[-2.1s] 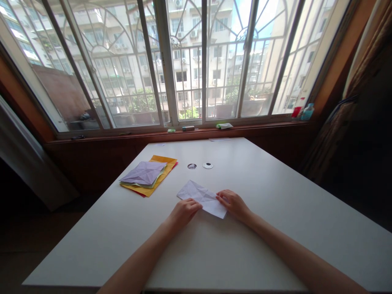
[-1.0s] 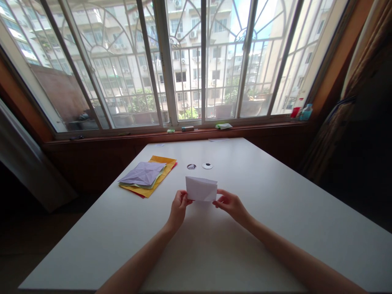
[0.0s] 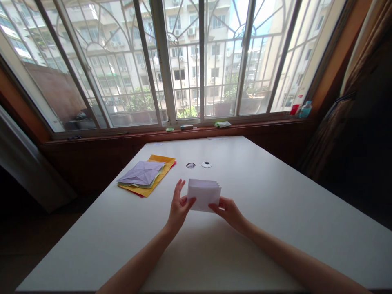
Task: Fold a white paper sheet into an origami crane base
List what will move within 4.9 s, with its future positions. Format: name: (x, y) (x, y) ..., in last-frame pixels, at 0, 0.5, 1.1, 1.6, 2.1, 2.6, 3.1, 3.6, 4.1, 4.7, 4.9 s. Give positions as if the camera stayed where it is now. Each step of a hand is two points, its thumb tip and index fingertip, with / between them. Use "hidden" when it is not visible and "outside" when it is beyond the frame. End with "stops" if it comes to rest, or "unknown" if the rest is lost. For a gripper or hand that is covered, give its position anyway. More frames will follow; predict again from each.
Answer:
white origami paper sheet: (204, 196) (207, 203) (207, 217) (206, 217) (207, 216) (207, 218) (203, 211) (213, 241) (200, 218) (207, 215) (208, 216)
left hand: (194, 197)/(182, 180) (197, 200)/(196, 192) (198, 202)/(197, 194) (197, 202)/(196, 198) (196, 201)/(196, 198) (196, 200)/(197, 199) (195, 199)/(194, 203) (207, 221)/(201, 225) (193, 199)/(192, 200) (196, 207)/(201, 209) (197, 216)/(201, 207)
right hand: (210, 205)/(208, 205) (215, 197)/(216, 183) (212, 201)/(213, 198) (211, 202)/(213, 199) (213, 199)/(214, 199) (215, 201)/(216, 201) (214, 199)/(216, 200) (207, 210)/(206, 209) (211, 197)/(212, 199) (215, 198)/(213, 200) (215, 198)/(213, 200)

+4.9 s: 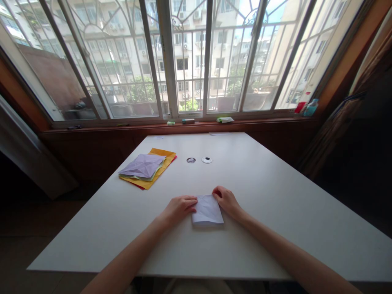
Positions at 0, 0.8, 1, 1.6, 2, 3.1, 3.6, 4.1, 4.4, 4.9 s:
white origami paper sheet: (207, 211) (207, 210) (210, 210) (212, 208) (207, 208) (211, 220) stops
left hand: (197, 210)/(201, 202) (195, 216)/(202, 209) (200, 224)/(205, 210) (203, 216)/(208, 210) (204, 222)/(204, 208) (196, 215)/(201, 210) (195, 209)/(197, 213) (195, 211)/(198, 214) (194, 213)/(198, 215) (195, 217)/(203, 215)
right hand: (215, 194)/(213, 196) (214, 194)/(209, 196) (216, 193)/(211, 195) (215, 196)/(215, 191) (212, 206)/(207, 200) (212, 240)/(204, 229) (216, 229)/(204, 223) (215, 232)/(202, 226) (213, 240)/(201, 233) (213, 244)/(203, 239)

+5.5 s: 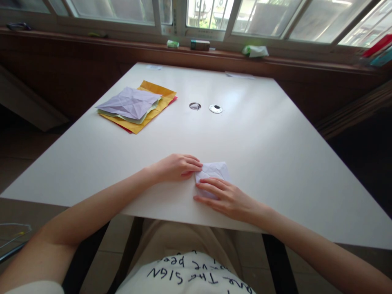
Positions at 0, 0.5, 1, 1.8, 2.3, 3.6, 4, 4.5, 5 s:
white origami paper sheet: (213, 179) (210, 159) (209, 157) (208, 155) (208, 156) (209, 155) (208, 154) (208, 154) (209, 157)
left hand: (193, 173)/(203, 173) (196, 169)/(195, 166) (201, 170)/(202, 169) (204, 168)/(207, 163) (203, 169)/(208, 163) (200, 166)/(211, 160) (200, 166)/(211, 160) (205, 168)/(211, 160) (200, 165)/(208, 157)
right hand: (210, 202)/(197, 198) (219, 185)/(212, 182) (219, 174)/(218, 176) (221, 170)/(217, 168) (220, 169)/(218, 164) (221, 165)/(222, 148) (221, 163)/(222, 148) (216, 168)/(216, 164) (215, 174)/(211, 159)

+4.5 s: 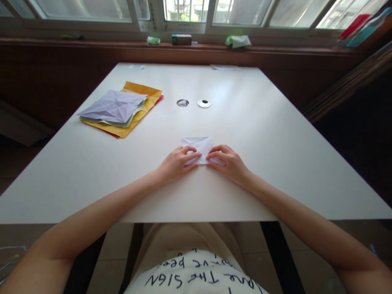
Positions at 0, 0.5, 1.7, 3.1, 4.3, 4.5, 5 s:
white origami paper sheet: (199, 150) (200, 153) (204, 177) (205, 172) (198, 168) (198, 168) (202, 176)
left hand: (198, 164)/(202, 156) (192, 163)/(200, 153) (196, 190)/(205, 168) (193, 195)/(203, 168) (187, 159)/(182, 152) (189, 158)/(186, 153) (187, 152)/(193, 151)
right hand: (208, 163)/(208, 160) (208, 169)/(203, 155) (211, 193)/(201, 179) (215, 191)/(205, 179) (218, 152)/(217, 149) (216, 153)/(215, 152) (209, 154)/(208, 154)

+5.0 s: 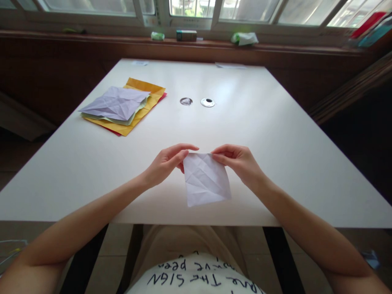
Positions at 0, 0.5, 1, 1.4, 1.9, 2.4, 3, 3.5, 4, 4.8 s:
white origami paper sheet: (206, 179) (200, 172) (201, 171) (202, 169) (201, 170) (204, 169) (203, 177) (199, 178) (197, 172) (203, 147)
left hand: (191, 153)/(197, 152) (191, 159)/(193, 148) (190, 157)/(193, 144) (190, 156)/(193, 142) (189, 157)/(192, 149) (191, 156)/(188, 156) (193, 161)/(192, 159) (192, 158)/(191, 158) (186, 152)/(183, 156) (165, 126)/(185, 132)
right hand: (213, 156)/(212, 155) (216, 155)/(214, 154) (217, 153)/(213, 155) (218, 151)/(214, 152) (214, 159)/(206, 158) (220, 153)/(215, 161) (212, 165)/(202, 164) (211, 168)/(211, 166) (213, 159)/(216, 163) (211, 158)/(211, 157)

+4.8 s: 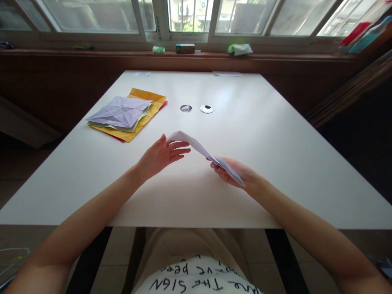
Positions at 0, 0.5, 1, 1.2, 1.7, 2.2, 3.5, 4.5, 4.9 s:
white origami paper sheet: (202, 151) (195, 160) (196, 169) (197, 172) (197, 167) (202, 160) (197, 166) (196, 168) (197, 173)
left hand: (167, 132)/(185, 138) (179, 148)/(187, 149) (182, 148)/(187, 148) (186, 154)/(188, 147) (182, 148)/(183, 142) (187, 168)/(192, 171) (193, 186)/(190, 185) (192, 177)/(199, 162) (192, 178)/(196, 170)
right hand: (211, 162)/(210, 161) (211, 160)/(211, 158) (210, 163)/(208, 165) (210, 165)/(208, 166) (213, 160)/(211, 162) (221, 156)/(215, 163) (210, 165)/(211, 173) (203, 168)/(207, 169) (204, 170)/(205, 171)

